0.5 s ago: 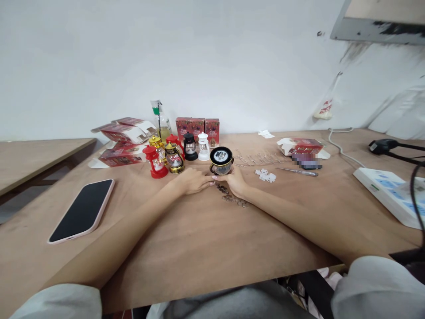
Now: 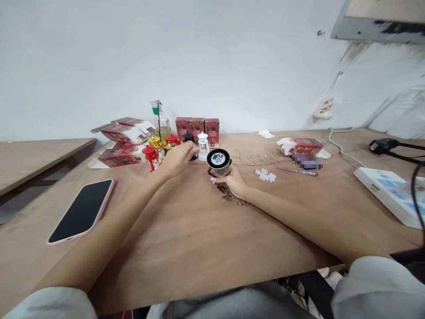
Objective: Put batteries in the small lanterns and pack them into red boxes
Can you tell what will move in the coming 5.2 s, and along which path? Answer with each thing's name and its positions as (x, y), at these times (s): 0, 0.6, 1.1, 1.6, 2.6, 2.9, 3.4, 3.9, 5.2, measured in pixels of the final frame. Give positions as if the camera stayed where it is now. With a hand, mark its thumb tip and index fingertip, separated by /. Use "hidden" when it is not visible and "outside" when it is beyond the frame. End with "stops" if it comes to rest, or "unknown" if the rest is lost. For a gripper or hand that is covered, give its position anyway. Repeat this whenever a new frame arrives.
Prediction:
left hand: (196, 148)/(194, 155) (212, 153)/(210, 153) (217, 157)/(217, 158) (216, 157)/(215, 158) (214, 158)/(212, 158) (220, 169)/(216, 159) (221, 168)/(215, 159) (221, 168)/(216, 157) (254, 172)/(255, 176)

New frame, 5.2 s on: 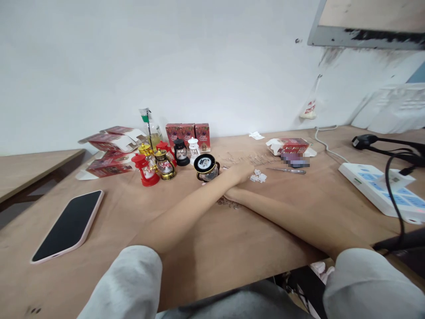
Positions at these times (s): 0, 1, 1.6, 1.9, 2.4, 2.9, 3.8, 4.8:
small white battery cover: hidden hidden (195, 146) (201, 155) (201, 157) (203, 153) (203, 154) (204, 160)
left hand: (245, 174)/(247, 178) (230, 157)/(225, 157) (199, 148)/(196, 148) (202, 157)/(200, 155) (200, 154)/(202, 155) (206, 156)/(204, 151) (209, 155)/(205, 156) (201, 154)/(202, 156)

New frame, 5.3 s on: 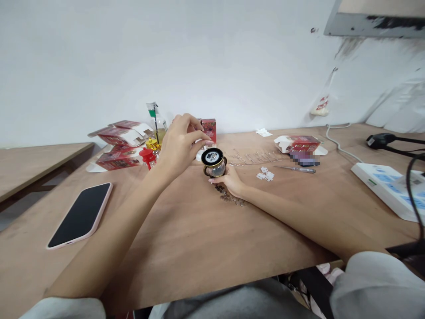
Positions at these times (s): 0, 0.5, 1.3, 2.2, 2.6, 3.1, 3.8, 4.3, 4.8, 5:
small white battery cover: (208, 173) (205, 192) (205, 192) (226, 210) (224, 210) (230, 209) (237, 205) (236, 209) (222, 174) (215, 159)
left hand: (210, 139)/(209, 142) (209, 140)/(206, 144) (238, 214)/(223, 209) (227, 207)/(228, 210) (225, 207)/(227, 211) (227, 205)/(226, 207) (237, 206)/(228, 203) (234, 204)/(228, 208) (226, 184)/(217, 187) (214, 162)/(213, 157)

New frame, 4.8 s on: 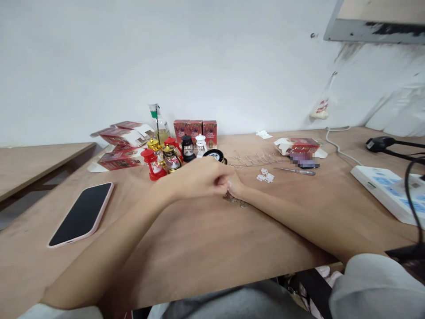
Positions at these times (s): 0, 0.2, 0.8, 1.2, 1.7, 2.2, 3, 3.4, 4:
small white battery cover: (223, 177) (216, 160) (212, 156) (212, 157) (212, 157) (213, 158) (214, 156) (214, 157) hidden
left hand: (226, 185)/(217, 188) (215, 163)/(214, 158) (209, 154)/(200, 153) (204, 151)/(201, 154) (199, 153)/(203, 157) (198, 156)/(203, 159) (202, 154)/(207, 159) stops

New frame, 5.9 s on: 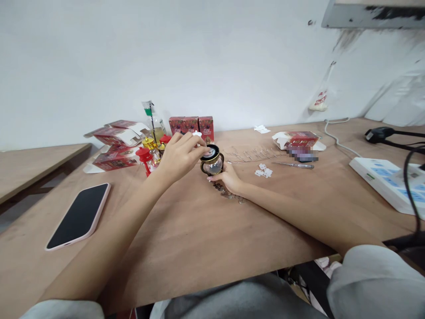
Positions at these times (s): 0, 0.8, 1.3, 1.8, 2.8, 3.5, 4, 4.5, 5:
small black and bronze lantern: (212, 160) (213, 163) (214, 163) (214, 165) (217, 177) (194, 173) (199, 178) (210, 182) (212, 182)
small white battery cover: (209, 152) (211, 159) (214, 160) (213, 161) (219, 182) (195, 174) (200, 179) (210, 184) (213, 184)
left hand: (206, 150)/(207, 152) (218, 162)/(221, 154) unknown
right hand: (206, 178)/(209, 165) (207, 179)/(209, 164) (206, 179)/(210, 166) (206, 179)/(209, 164) (222, 165)/(225, 158) (222, 170)/(227, 170) (217, 168)/(222, 171) (214, 176)/(217, 180) (216, 175)/(219, 179)

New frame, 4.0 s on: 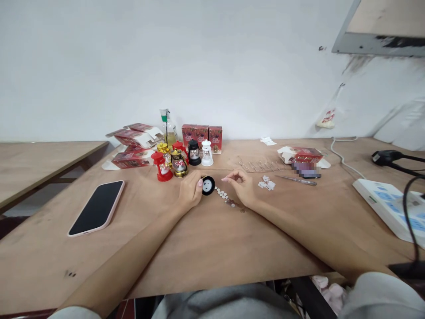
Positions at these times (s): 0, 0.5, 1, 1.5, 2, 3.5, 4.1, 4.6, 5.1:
small black and bronze lantern: (207, 185) (216, 190) (218, 190) (218, 191) (215, 188) (213, 188) (213, 187) (209, 184) (209, 186)
small white battery cover: (207, 186) (217, 191) (219, 191) (219, 192) (215, 189) (213, 188) (214, 188) (209, 185) (209, 187)
left hand: (202, 180)/(210, 180) (210, 184)/(219, 186) (212, 183)/(219, 185) (212, 184)/(219, 187) (206, 182)/(215, 184) (204, 181)/(213, 183) (205, 180)/(213, 183) (198, 177)/(209, 180) (200, 179)/(210, 181)
right hand: (224, 177)/(228, 180) (221, 184)/(223, 188) (222, 184)/(225, 187) (222, 192)/(224, 194) (221, 195)/(219, 192) (224, 193)/(215, 187) (223, 194)/(213, 186) (237, 162)/(237, 158) (235, 160)/(242, 161)

